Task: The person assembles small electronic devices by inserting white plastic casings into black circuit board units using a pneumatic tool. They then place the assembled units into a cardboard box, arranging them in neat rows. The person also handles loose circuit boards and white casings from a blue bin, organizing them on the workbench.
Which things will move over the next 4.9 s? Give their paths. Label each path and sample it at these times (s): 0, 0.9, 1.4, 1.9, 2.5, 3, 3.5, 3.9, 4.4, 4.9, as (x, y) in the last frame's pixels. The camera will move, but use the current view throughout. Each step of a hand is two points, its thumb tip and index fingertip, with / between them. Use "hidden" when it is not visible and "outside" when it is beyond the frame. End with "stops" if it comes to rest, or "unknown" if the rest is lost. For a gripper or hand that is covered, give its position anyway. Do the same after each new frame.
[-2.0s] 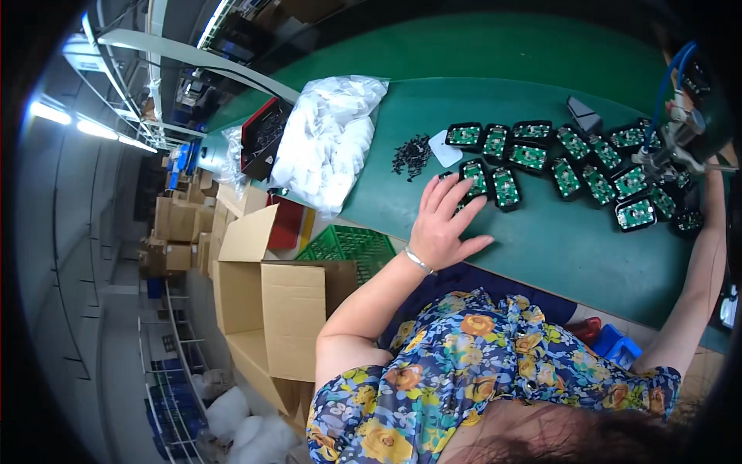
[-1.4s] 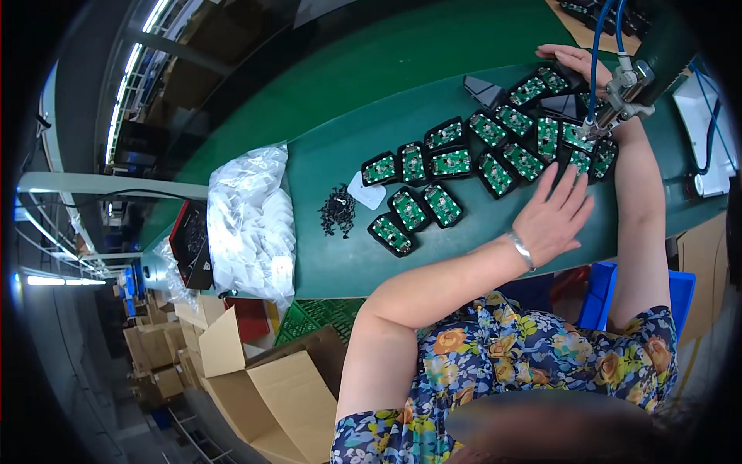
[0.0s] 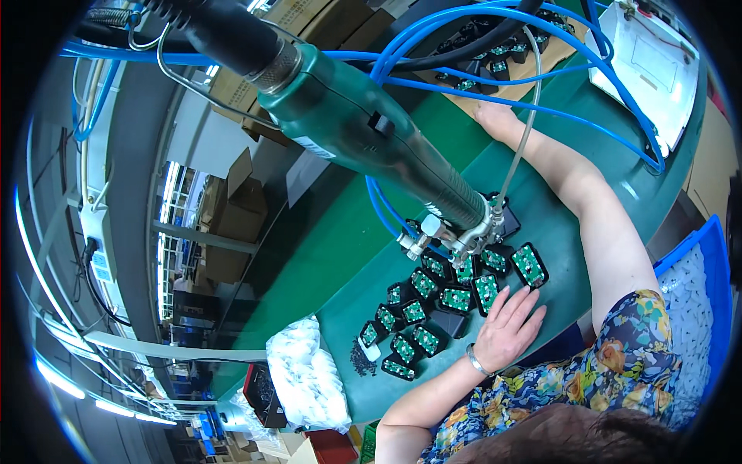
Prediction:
cardboard sheet loaded with circuit units: (504, 64) (516, 85) (532, 110) (552, 127) (545, 132) (548, 143) (563, 126) (567, 126) (565, 154) (572, 177)
black circuit board unit: (503, 218) (503, 218) (503, 218) (503, 218) (482, 227) (466, 227) (467, 220) (465, 219) stops
left hand: (536, 325)/(543, 309) (541, 355)/(551, 345) (586, 272)/(582, 243) (561, 262)/(558, 239) (520, 218)/(509, 206) (511, 235)/(502, 215) (515, 239)/(502, 219) (513, 243)/(500, 223) (512, 258)/(503, 249) (507, 291)/(502, 278)
right hand: (478, 118)/(482, 113) (561, 147)/(566, 140) (614, 162)/(618, 157) (642, 176)/(646, 172) (639, 175)/(642, 173) (539, 199)/(534, 183) (505, 184)/(506, 181) (526, 189)/(528, 187) (553, 239)/(554, 234) (564, 260)/(566, 256)

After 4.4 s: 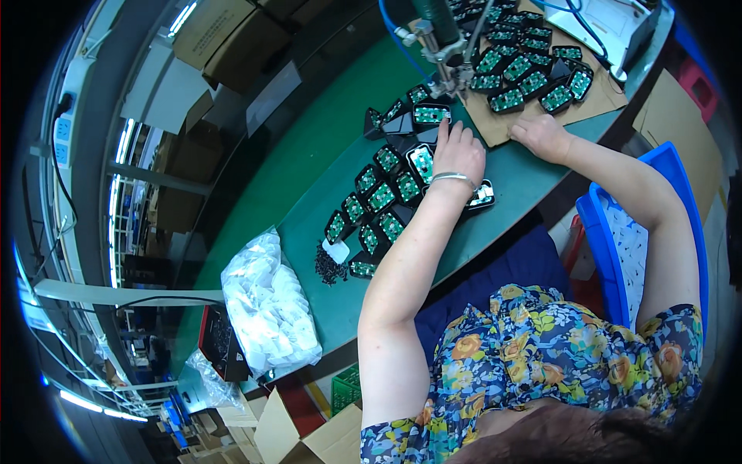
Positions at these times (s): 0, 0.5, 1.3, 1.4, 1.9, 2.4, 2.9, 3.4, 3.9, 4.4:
cardboard sheet loaded with circuit units: (527, 64) (535, 80) (539, 93) stops
black circuit board unit: (480, 195) (480, 195) (480, 195) (480, 195) (491, 199) (565, 241) (570, 253) (585, 257) (564, 258) (507, 240)
white plastic cover: hidden hidden hidden hidden hidden hidden hidden (619, 242) (588, 245) (541, 236)
left hand: (480, 151)/(471, 145) (480, 178)/(473, 167) (445, 254)/(443, 237) (454, 244)/(448, 222) (465, 255)/(469, 235) (550, 229)/(567, 223) (558, 239)/(570, 234) (582, 237)/(589, 239) (553, 237)/(568, 233) (511, 257)/(504, 224)
right hand: (519, 139)/(520, 134) (533, 157)/(534, 152) (632, 143)/(634, 131) (597, 169)/(598, 148) (497, 226)/(510, 192) (601, 252)/(619, 229) (598, 244)/(604, 213) (616, 262)/(621, 219) (587, 271)/(589, 218) (569, 216)/(536, 209)

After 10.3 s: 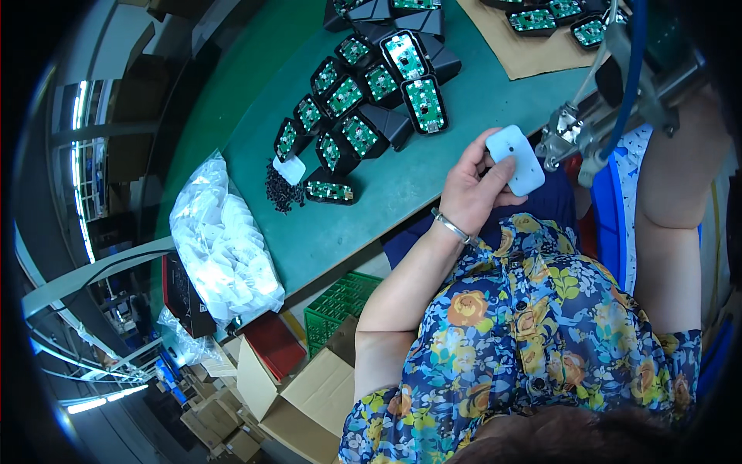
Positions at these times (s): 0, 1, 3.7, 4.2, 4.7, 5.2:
green pneumatic screwdriver: hidden (639, 55) outside hidden hidden hidden
black circuit board unit: (508, 165) (514, 153) (260, 236) stops
black circuit board unit: (329, 190) (329, 190) (342, 201) (577, 199) (595, 177) (588, 187)
white plastic cover: (516, 160) (521, 149) (255, 242) stops
left hand: (509, 162)/(503, 131) (510, 149)/(508, 126) (382, 210)/(310, 186) (553, 221)/(587, 158) (591, 167)/(597, 166) (582, 175)/(586, 165)

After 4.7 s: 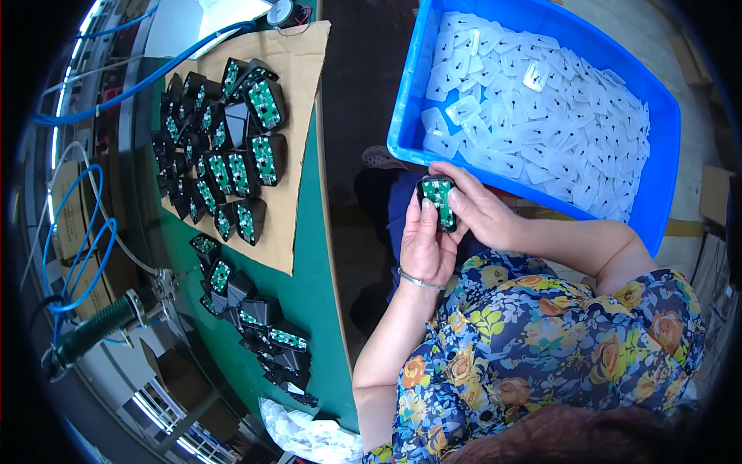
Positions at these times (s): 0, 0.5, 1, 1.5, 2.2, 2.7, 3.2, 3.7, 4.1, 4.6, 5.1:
black circuit board unit: (437, 202) (439, 219) (425, 246) (412, 288) (380, 298) (385, 281) (385, 288) (387, 293) (362, 318) (363, 334) (353, 348)
white plastic cover: hidden hidden hidden (440, 264) (401, 231) (405, 271) (392, 286) (380, 302) (371, 313) (370, 329) (359, 341)
left hand: (425, 200)/(434, 180) (423, 223)/(426, 193) (407, 246)/(422, 224) (393, 287)/(416, 260) (348, 309)/(355, 268) (405, 289)/(366, 284) (404, 294)/(369, 292) (404, 300)/(353, 292) (381, 323)/(336, 302) (372, 324)/(343, 308) (364, 339)/(331, 323)
right hand: (458, 182)/(440, 165) (536, 84)/(542, 49) (540, 93)/(542, 55) (467, 276)/(391, 237) (422, 181)/(367, 208) (396, 221)/(348, 261) (392, 227)/(349, 267) (391, 252)/(360, 269) (377, 315)/(345, 288) (375, 338)/(334, 298) (353, 347)/(322, 320)

